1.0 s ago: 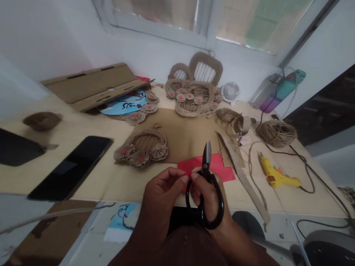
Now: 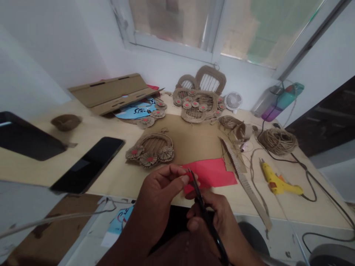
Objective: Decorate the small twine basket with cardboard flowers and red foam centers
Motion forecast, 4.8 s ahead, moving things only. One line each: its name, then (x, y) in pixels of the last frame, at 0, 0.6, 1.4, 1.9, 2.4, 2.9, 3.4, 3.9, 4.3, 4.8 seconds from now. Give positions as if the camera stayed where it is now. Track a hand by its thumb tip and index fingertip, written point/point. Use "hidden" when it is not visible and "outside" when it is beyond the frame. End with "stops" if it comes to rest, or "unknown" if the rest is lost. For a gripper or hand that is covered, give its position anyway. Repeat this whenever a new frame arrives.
black scissors: (206, 214) (208, 213) (210, 215) (212, 208) (214, 189) (211, 185) (213, 189) (203, 208) stops
small red foam cutout: (189, 176) (189, 178) (189, 179) (189, 175) (195, 181) (193, 184) (187, 176) (187, 171) stops
left hand: (190, 177)/(186, 180) (191, 179)/(186, 182) (189, 179)/(187, 181) (189, 175)/(187, 177) (197, 181)/(196, 181) (192, 182)/(192, 184) (187, 174)/(184, 176) (186, 172)/(182, 174) (188, 175)/(185, 178) (188, 173)/(184, 177)
right hand: (185, 224)/(185, 206) (188, 211)/(184, 209) (188, 215)/(188, 219) (193, 205)/(192, 208) (193, 182)/(194, 185) (195, 187)/(197, 191) (195, 190)/(194, 188) (185, 215)/(184, 202) (183, 210)/(180, 205) (185, 203)/(180, 204)

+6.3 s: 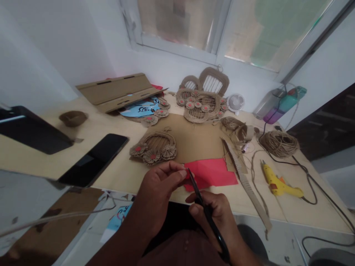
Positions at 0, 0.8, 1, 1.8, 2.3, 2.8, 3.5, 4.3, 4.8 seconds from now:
black scissors: (206, 210) (211, 189) (210, 186) (212, 200) (206, 210) (205, 209) (205, 210) (208, 204) (215, 192)
small red foam cutout: (187, 174) (194, 179) (193, 180) (187, 173) (189, 174) (191, 175) (190, 175) (189, 174) (196, 184)
left hand: (189, 172)/(186, 175) (196, 178)/(194, 180) (193, 179)/(192, 183) (186, 171)/(185, 173) (191, 174)/(188, 178) (195, 175)/(191, 179) (193, 174)/(189, 178) (190, 174)/(188, 177) (198, 183)/(195, 185)
right hand: (186, 207)/(186, 216) (191, 181)/(192, 187) (190, 181)/(194, 186) (193, 199)/(191, 198) (190, 212)/(184, 205) (189, 203)/(181, 203) (187, 203)/(183, 210) (191, 197)/(188, 203) (194, 184)/(197, 189)

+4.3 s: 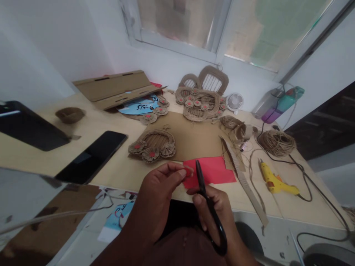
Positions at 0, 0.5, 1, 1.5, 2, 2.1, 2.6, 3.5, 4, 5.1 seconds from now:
black scissors: (207, 200) (214, 189) (213, 182) (212, 204) (206, 209) (206, 209) (208, 208) (213, 210) (258, 177) (243, 158)
small red foam cutout: (189, 171) (195, 181) (194, 181) (190, 171) (191, 174) (192, 174) (192, 175) (190, 175) (182, 186) (172, 173)
left hand: (189, 171)/(187, 174) (197, 180)/(194, 182) (196, 179)/(193, 182) (190, 170)/(189, 171) (195, 173)/(190, 177) (195, 173)/(190, 177) (196, 174)/(191, 178) (193, 174)/(190, 176) (182, 187)/(180, 189) (173, 172)/(170, 174)
right hand: (190, 194)/(186, 200) (193, 181)/(196, 186) (194, 181)/(195, 184) (192, 206)/(192, 197) (187, 208)/(188, 204) (187, 207)/(188, 205) (190, 204)/(188, 209) (190, 208)/(193, 207) (247, 172)/(248, 164) (236, 161)/(232, 161)

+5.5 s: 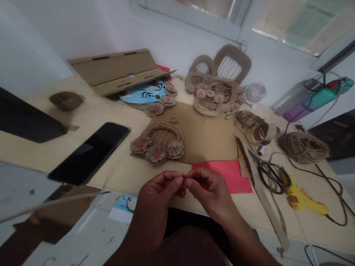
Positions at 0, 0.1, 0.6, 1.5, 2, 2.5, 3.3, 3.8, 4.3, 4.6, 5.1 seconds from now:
small red foam cutout: (184, 180) (186, 178) (185, 180) (187, 184) (188, 185) (187, 187) (183, 182) (183, 182) (184, 158) (175, 150) (173, 147)
left hand: (186, 178)/(184, 181) (185, 177)/(184, 179) (186, 180)/(184, 183) (188, 186)/(186, 187) (190, 187)/(187, 189) (188, 188)/(187, 192) (184, 182)/(184, 185) (184, 183)/(184, 182) (165, 183)/(170, 176) (165, 173)/(171, 168) (154, 168)/(158, 162)
right hand: (186, 180)/(184, 184) (185, 178)/(186, 184) (184, 179)/(187, 186) (192, 184)/(188, 188) (191, 186)/(185, 190) (190, 188)/(185, 190) (190, 185)/(187, 184) (188, 181)/(187, 187) (188, 157)/(189, 163) (179, 148)/(178, 153) (178, 146)/(176, 151)

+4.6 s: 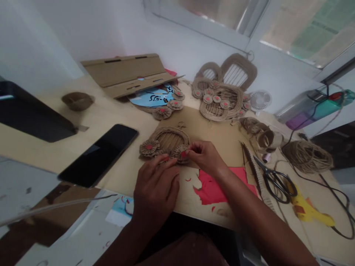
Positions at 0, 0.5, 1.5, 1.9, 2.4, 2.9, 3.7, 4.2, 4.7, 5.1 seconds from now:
yellow hot glue gun: (305, 210) (305, 210) (305, 210) (305, 210) (305, 210) (305, 210) (293, 202) (305, 209) (339, 209) (219, 165)
left hand: (175, 178)/(181, 173) (165, 172)/(170, 166) (180, 169)/(183, 169) (183, 166)/(183, 169) (184, 169)/(184, 168) (184, 166)/(184, 165) unknown
right hand: (188, 153)/(187, 157) (186, 151)/(184, 155) (186, 150)/(184, 156) (191, 144)/(191, 150) (258, 177)/(252, 180) (322, 211)/(315, 214) (315, 223)/(308, 204) (320, 224)/(306, 209) (326, 212)/(305, 202) (222, 176)/(217, 177)

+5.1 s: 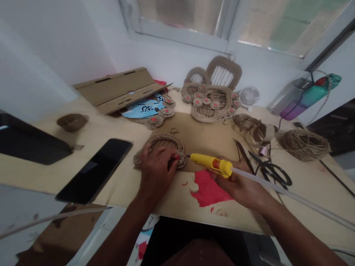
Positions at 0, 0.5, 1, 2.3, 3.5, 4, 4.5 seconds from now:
yellow hot glue gun: (212, 164) (204, 164) (200, 165) (195, 163) stops
left hand: (174, 157)/(178, 158) (175, 157)/(178, 156) (173, 156)/(177, 156) (167, 154)/(170, 153) stops
right hand: (214, 174)/(210, 176) (206, 174)/(204, 175) (204, 175)/(200, 176) (195, 172)/(194, 173) (194, 170)/(194, 172) stops

